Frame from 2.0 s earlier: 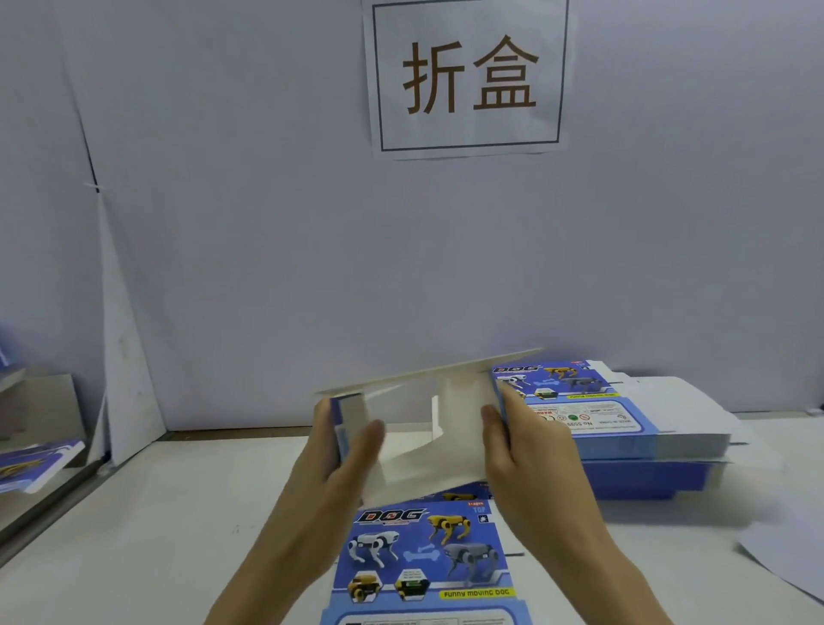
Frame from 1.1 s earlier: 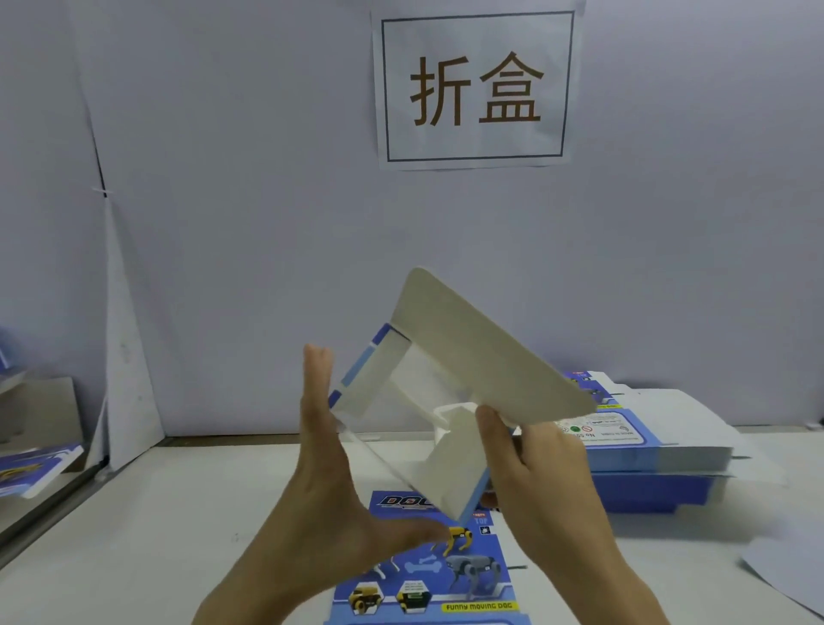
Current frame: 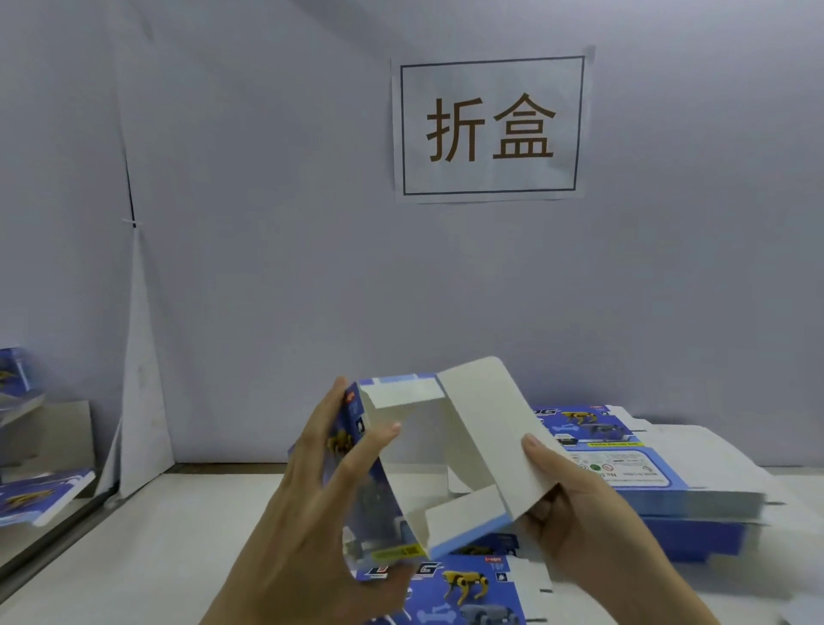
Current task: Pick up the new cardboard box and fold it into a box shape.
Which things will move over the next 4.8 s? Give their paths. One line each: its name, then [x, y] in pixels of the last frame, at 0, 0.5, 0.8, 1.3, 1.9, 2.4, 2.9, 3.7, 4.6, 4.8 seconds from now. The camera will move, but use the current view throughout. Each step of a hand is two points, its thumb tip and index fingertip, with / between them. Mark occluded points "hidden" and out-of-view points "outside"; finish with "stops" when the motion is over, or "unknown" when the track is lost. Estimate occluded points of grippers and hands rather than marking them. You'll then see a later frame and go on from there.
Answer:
blue robot dog cardboard box: [418, 464] [410, 469] [400, 478] [400, 476] [390, 473] [383, 481] [390, 480] [401, 467] [455, 397] [457, 414]
left hand: [425, 573]/[400, 422] [450, 562]/[410, 393] [459, 567]/[430, 409] [454, 568]/[440, 422] [439, 563]/[426, 434] [447, 555]/[424, 412] [444, 562]/[410, 417] [466, 566]/[424, 398] [438, 456]/[375, 366] [406, 444]/[373, 383]
right hand: [513, 442]/[500, 446] [551, 424]/[556, 395] [554, 436]/[530, 422] [563, 413]/[538, 391] [493, 450]/[487, 395] [432, 507]/[430, 418] [411, 524]/[403, 439] [422, 504]/[475, 402] [519, 430]/[526, 392] [524, 438]/[536, 368]

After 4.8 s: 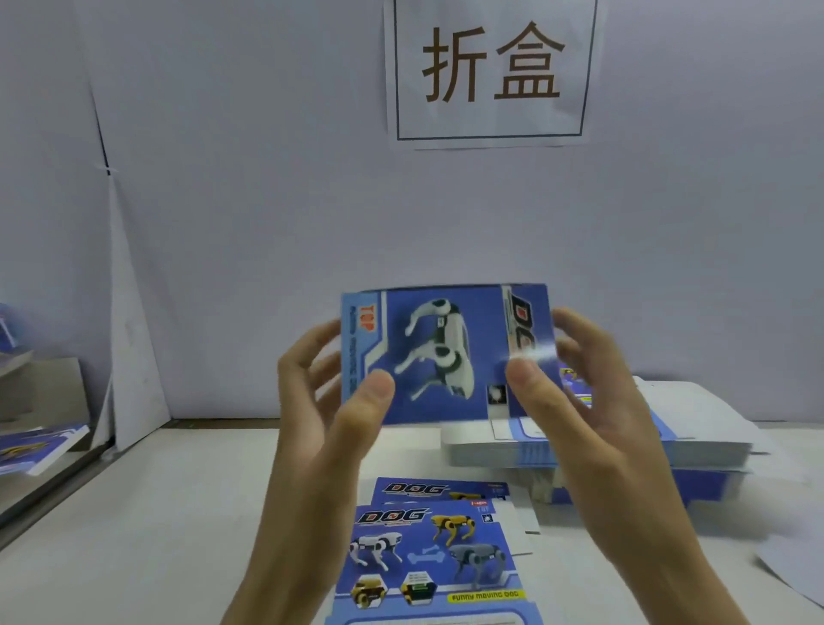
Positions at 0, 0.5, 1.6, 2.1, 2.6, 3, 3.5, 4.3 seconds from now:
blue robot dog cardboard box: [448, 354] [445, 412] [444, 450] [438, 509] [435, 509] [429, 521] [431, 521] [451, 522]
left hand: [394, 384]/[360, 324] [430, 405]/[401, 351] [425, 501]/[394, 403] [420, 543]/[395, 459] [422, 549]/[402, 455] [326, 438]/[357, 376] [394, 512]/[358, 449] [430, 553]/[396, 478]
right hand: [518, 376]/[534, 307] [481, 388]/[488, 344] [480, 473]/[458, 399] [514, 403]/[471, 401] [527, 417]/[529, 370] [489, 476]/[487, 405] [492, 480]/[489, 422] [461, 417]/[465, 417]

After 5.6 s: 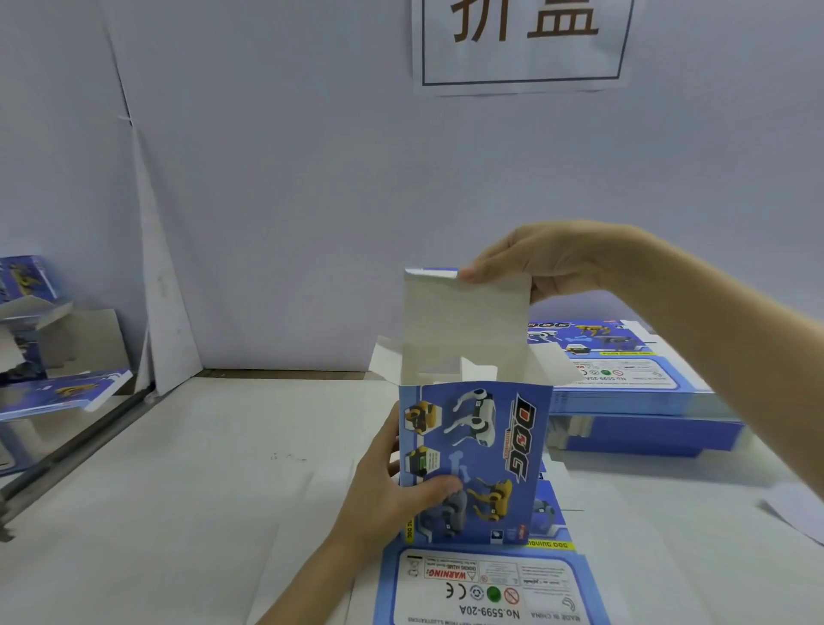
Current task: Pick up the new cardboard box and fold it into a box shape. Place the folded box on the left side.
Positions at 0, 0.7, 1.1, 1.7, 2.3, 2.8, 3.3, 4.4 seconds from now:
blue robot dog cardboard box: [470, 454] [499, 209] [497, 238] [504, 247] [526, 303] [506, 285] [247, 231] [96, 348]
blue robot dog cardboard box: [487, 564] [487, 564] [487, 564] [487, 564] [487, 564] [487, 564] [487, 564] [491, 525]
left hand: [458, 478]/[426, 418] [429, 277]/[433, 318] [411, 299]/[427, 323] [431, 303]/[431, 319] [444, 317]/[433, 286] [448, 401]/[400, 287] [261, 315]/[267, 312] [422, 452]/[412, 424]
right hand: [460, 282]/[463, 289] [506, 311]/[529, 225] [522, 336]/[543, 240] [502, 337]/[523, 253] [537, 310]/[525, 260] [534, 413]/[523, 290] [463, 406]/[480, 347] [482, 446]/[478, 424]

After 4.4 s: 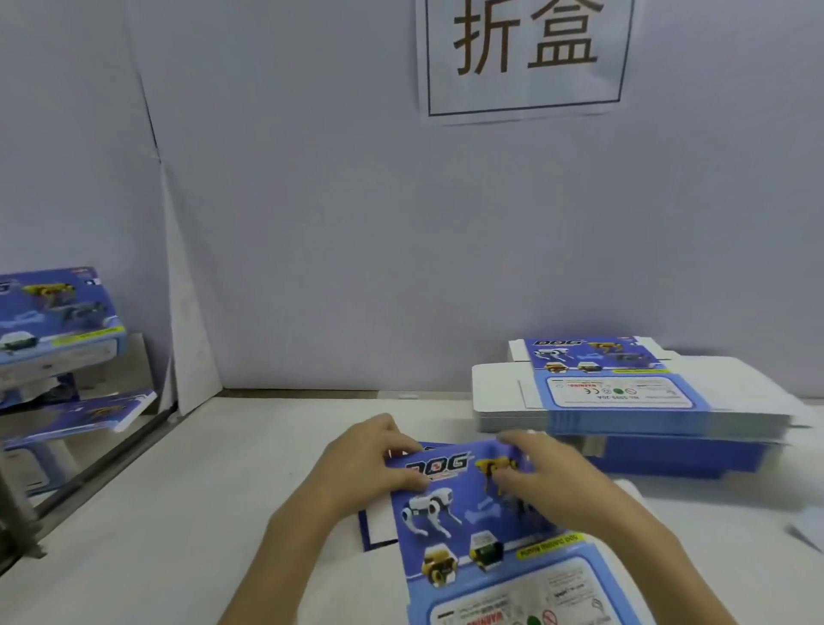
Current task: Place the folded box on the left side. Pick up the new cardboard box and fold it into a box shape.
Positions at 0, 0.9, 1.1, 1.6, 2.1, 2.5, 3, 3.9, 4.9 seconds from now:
blue robot dog cardboard box: [496, 548] [499, 351] [502, 354] [511, 399] [479, 381] [501, 383] [492, 380] [527, 360] [501, 374]
left hand: [432, 472]/[423, 444] [411, 350]/[402, 312] [397, 361]/[399, 323] [449, 363]/[445, 330] [414, 385]/[401, 365] [411, 375]/[406, 365] [409, 370]/[397, 355] [459, 458]/[420, 348] [452, 451]/[423, 332]
right hand: [492, 466]/[488, 444] [549, 355]/[557, 332] [542, 354]/[557, 319] [473, 410]/[453, 373] [528, 374]/[536, 392] [547, 373]/[540, 372] [541, 369]/[542, 372] [534, 407]/[594, 333] [554, 383]/[550, 414]

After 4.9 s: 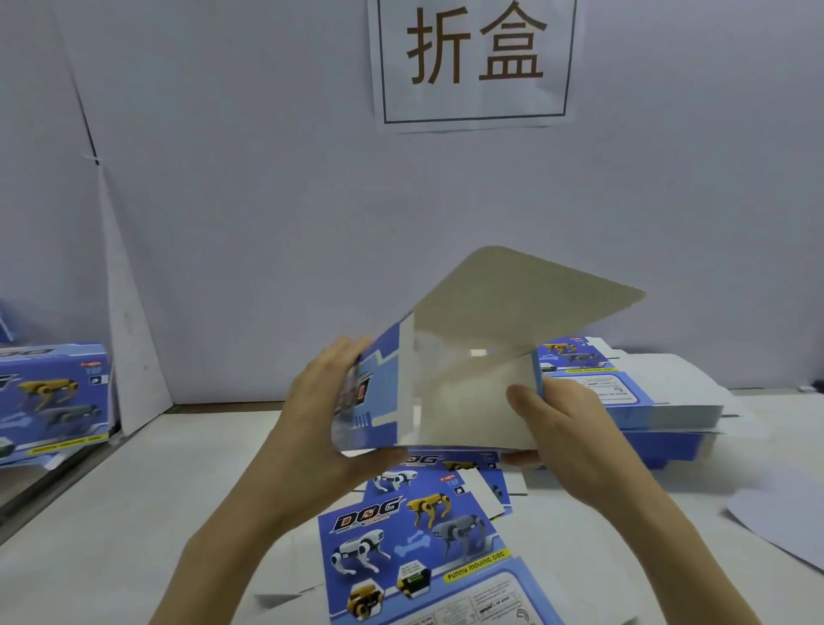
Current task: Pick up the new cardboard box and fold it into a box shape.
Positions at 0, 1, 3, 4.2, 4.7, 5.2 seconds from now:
blue robot dog cardboard box: [444, 380] [415, 397] [443, 404] [417, 385] [406, 402] [409, 398]
left hand: [408, 459]/[376, 339] [376, 393]/[371, 374] [424, 390]/[372, 297] [453, 488]/[415, 320] [458, 498]/[442, 360] [468, 480]/[438, 352]
right hand: [508, 386]/[504, 416] [471, 391]/[480, 426] [504, 399]/[481, 412] [577, 332]/[572, 300] [558, 337]/[519, 339] [534, 332]/[513, 332]

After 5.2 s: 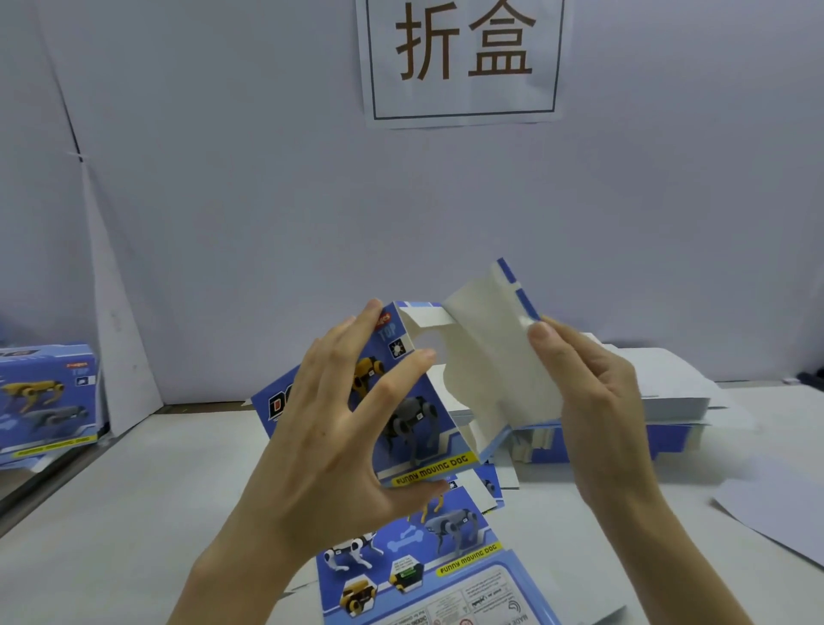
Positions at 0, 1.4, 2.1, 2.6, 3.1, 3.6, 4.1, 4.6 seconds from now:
blue robot dog cardboard box: [399, 393] [383, 391] [375, 396] [370, 345] [447, 481] [450, 485] [441, 482] [439, 482]
left hand: [458, 474]/[428, 347] [431, 460]/[401, 333] unknown
right hand: [523, 326]/[501, 326] [415, 420]/[437, 356] [398, 409]/[443, 319] [429, 400]/[478, 318] [518, 350]/[494, 343] [520, 364]/[491, 343] [494, 407]/[463, 402] [524, 389]/[493, 379]

